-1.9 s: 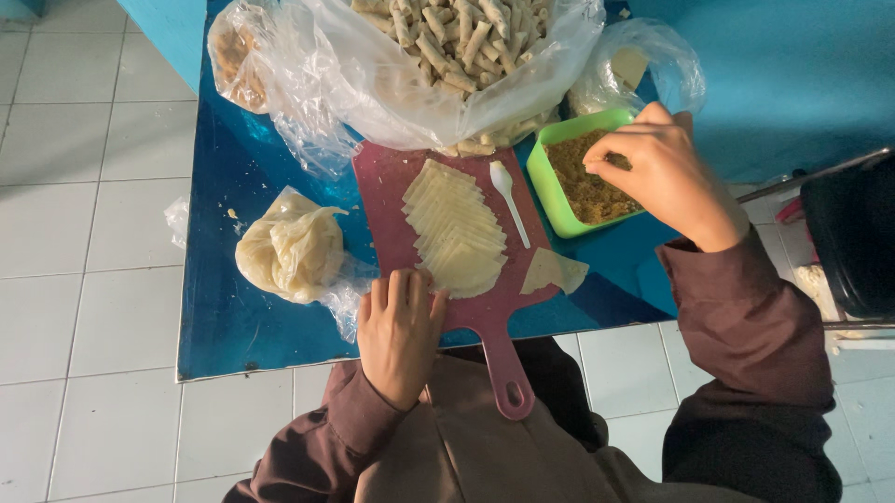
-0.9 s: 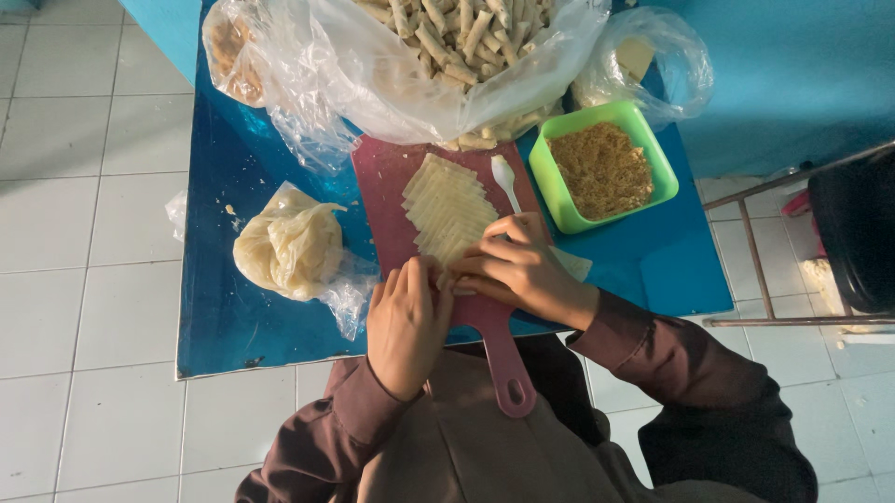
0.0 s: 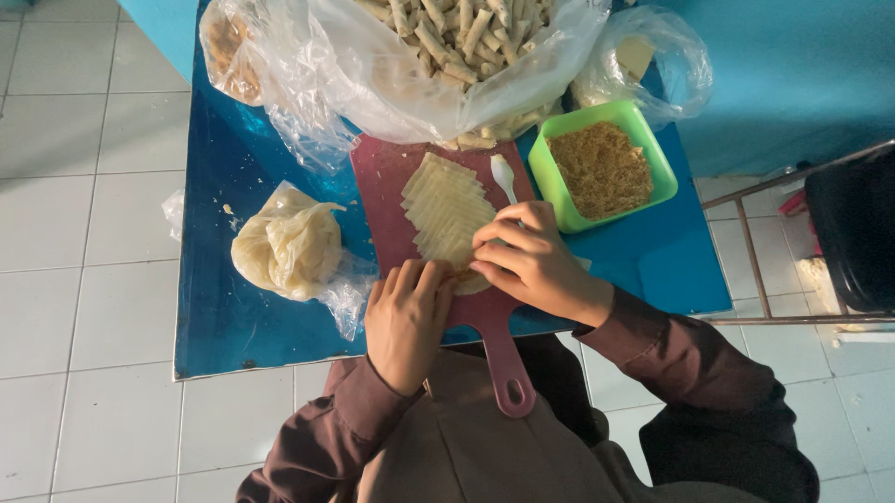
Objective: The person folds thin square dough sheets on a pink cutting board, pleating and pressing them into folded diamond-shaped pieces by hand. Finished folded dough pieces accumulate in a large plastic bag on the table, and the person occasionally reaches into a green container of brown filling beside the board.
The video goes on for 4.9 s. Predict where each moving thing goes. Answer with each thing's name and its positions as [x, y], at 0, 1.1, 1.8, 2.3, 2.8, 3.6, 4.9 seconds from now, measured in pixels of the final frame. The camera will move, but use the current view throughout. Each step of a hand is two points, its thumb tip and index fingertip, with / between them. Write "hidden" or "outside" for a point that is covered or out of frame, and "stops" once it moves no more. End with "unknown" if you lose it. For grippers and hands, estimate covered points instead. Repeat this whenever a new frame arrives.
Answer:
thin pale dough sheet: [467, 279] [482, 259] [477, 263] [478, 264] [480, 281] stops
left hand: [448, 280]/[444, 271] [456, 307]/[478, 264] [454, 310]/[473, 274] [466, 304]/[472, 277] [464, 281]/[456, 274] [463, 283]/[467, 269] [462, 282]/[457, 265]
right hand: [479, 266]/[483, 258] [500, 264]/[508, 249] [491, 268]/[483, 259] [501, 283]/[484, 274] [485, 306]/[492, 279] [487, 280]/[487, 265] [488, 280]/[485, 266]

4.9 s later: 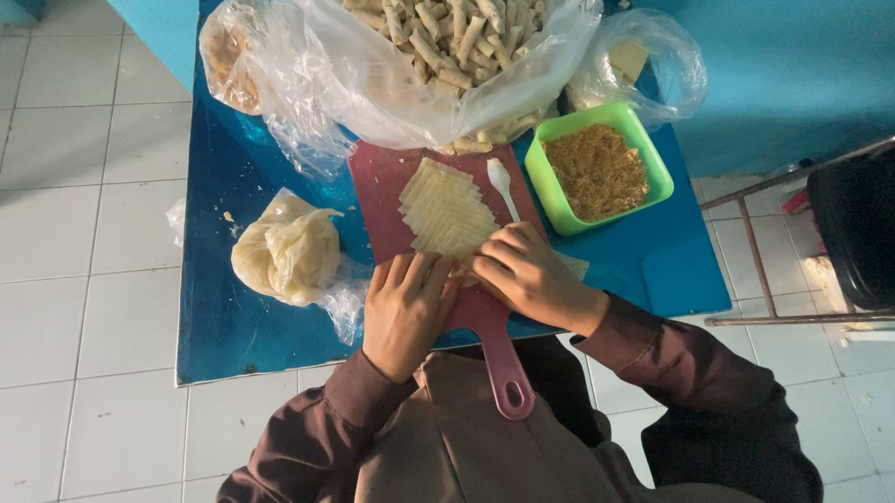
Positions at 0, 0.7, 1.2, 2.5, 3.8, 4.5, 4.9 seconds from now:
thin pale dough sheet: [464, 272] [457, 258] [462, 242] hidden hidden hidden hidden
thin pale dough sheet: hidden hidden hidden [465, 254] [438, 273] [440, 271] [445, 268]
left hand: [455, 281]/[448, 264] [446, 277]/[450, 243] [447, 276]/[452, 231] [440, 283]/[428, 254] [424, 278]/[411, 272] [423, 272]/[413, 267] [429, 267]/[419, 264]
right hand: [481, 279]/[477, 265] [479, 264]/[465, 247] [486, 262]/[472, 242] [579, 198]/[581, 173] [453, 272]/[448, 255] [458, 263]/[455, 253] [459, 257]/[461, 247]

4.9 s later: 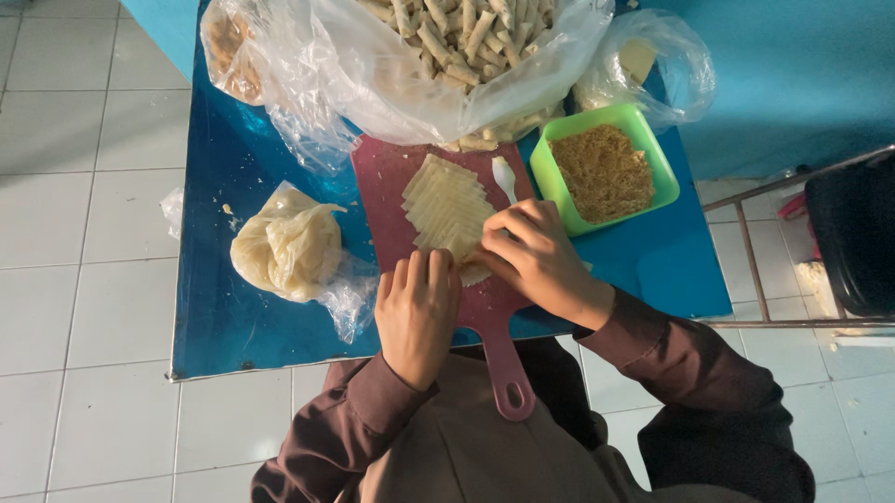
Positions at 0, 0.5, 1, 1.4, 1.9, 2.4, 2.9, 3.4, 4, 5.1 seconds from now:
thin pale dough sheet: [470, 268] [477, 264] [484, 263] [481, 269] [483, 268] [488, 276] [490, 275] [484, 271] [489, 263] [494, 261]
left hand: [452, 266]/[444, 263] [461, 269]/[457, 248] [460, 307]/[479, 268] [462, 305]/[478, 271] [464, 296]/[476, 268] [477, 277]/[471, 273] [478, 283]/[480, 269] [471, 284]/[477, 257] [473, 297]/[493, 265] [475, 284]/[484, 261]
right hand: [482, 257]/[486, 247] [503, 259]/[509, 248] [510, 264]/[516, 256] [491, 267]/[492, 258] [501, 275]/[486, 261] [499, 293]/[497, 271] [500, 277]/[505, 264] [504, 280]/[499, 269] [510, 270]/[508, 259] [501, 275]/[504, 257]

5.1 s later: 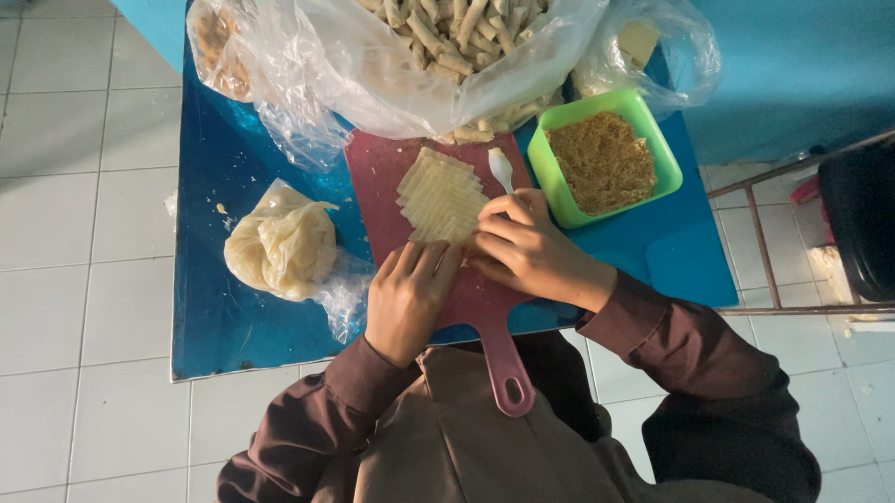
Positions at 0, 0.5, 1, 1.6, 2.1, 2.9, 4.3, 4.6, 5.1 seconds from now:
left hand: [447, 274]/[455, 250] [448, 261]/[451, 247] [441, 264]/[446, 242] [454, 245]/[449, 228] [447, 255]/[454, 227] [448, 243]/[444, 201] [434, 295]/[426, 279] [442, 296]/[433, 284] [441, 299]/[420, 296]
right hand: [475, 264]/[477, 246] [470, 256]/[473, 241] [473, 256]/[475, 243] [469, 244]/[470, 229] [484, 242]/[478, 228] [480, 238]/[469, 227] [603, 187]/[595, 161] [597, 182]/[596, 166] [538, 217]/[540, 209]

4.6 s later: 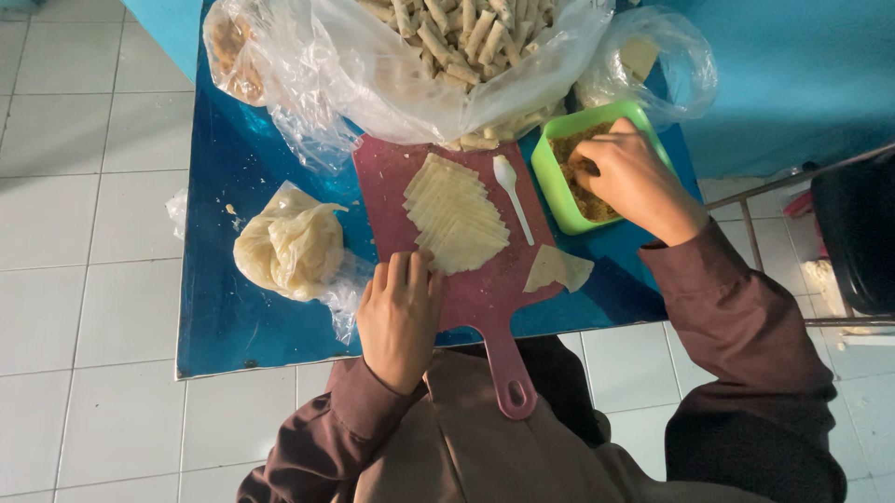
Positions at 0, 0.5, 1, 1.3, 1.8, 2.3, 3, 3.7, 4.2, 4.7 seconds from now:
thin pale dough sheet: [470, 246] [470, 246] [450, 268] [449, 268] [451, 270] [458, 266] [467, 261] stops
left hand: [436, 272]/[428, 261] [436, 276]/[417, 272] [437, 269]/[430, 261] [433, 266]/[425, 253] [435, 268]/[430, 258] [436, 269]/[425, 266] [446, 289]/[462, 260] [447, 299]/[465, 261] [441, 291]/[460, 261] [454, 260]/[447, 257]
right hand: [577, 178]/[576, 163] [521, 203]/[523, 197] [462, 266]/[463, 252] [454, 271]/[449, 258] [461, 267]/[462, 254] [477, 260]/[474, 250] [493, 263]/[499, 248] [485, 261]/[475, 249] [479, 268]/[467, 258] [469, 285]/[471, 256]

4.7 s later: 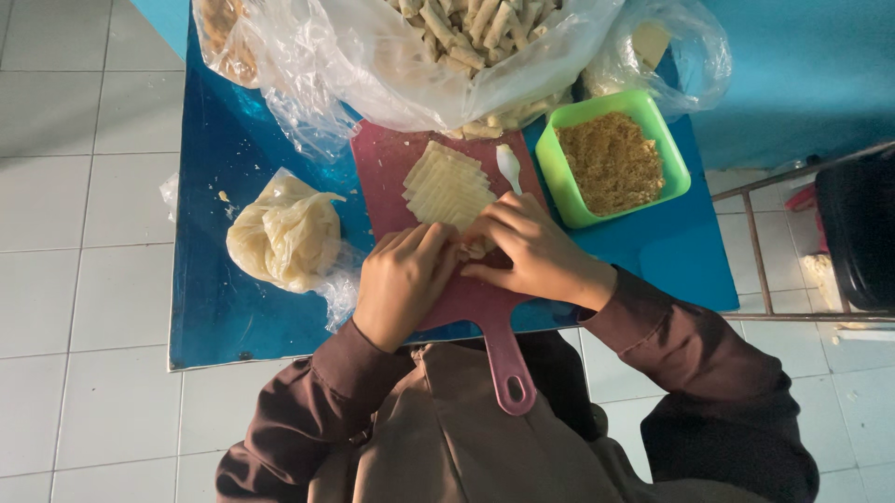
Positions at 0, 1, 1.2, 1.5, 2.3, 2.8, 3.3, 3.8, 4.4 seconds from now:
left hand: [454, 245]/[447, 242] [457, 257]/[457, 240] [459, 259]/[461, 240] [466, 260]/[469, 240] [463, 260]/[471, 231] [465, 244]/[452, 222] [458, 232]/[457, 223] [448, 257]/[463, 230] [455, 245]/[455, 229]
right hand: [470, 271]/[472, 241] [472, 239]/[477, 228] [473, 236]/[477, 226] [474, 234]/[478, 222] [468, 230]/[471, 218] [472, 237]/[468, 218] [481, 241]/[479, 223] [487, 243]/[484, 227] [477, 248]/[480, 223]

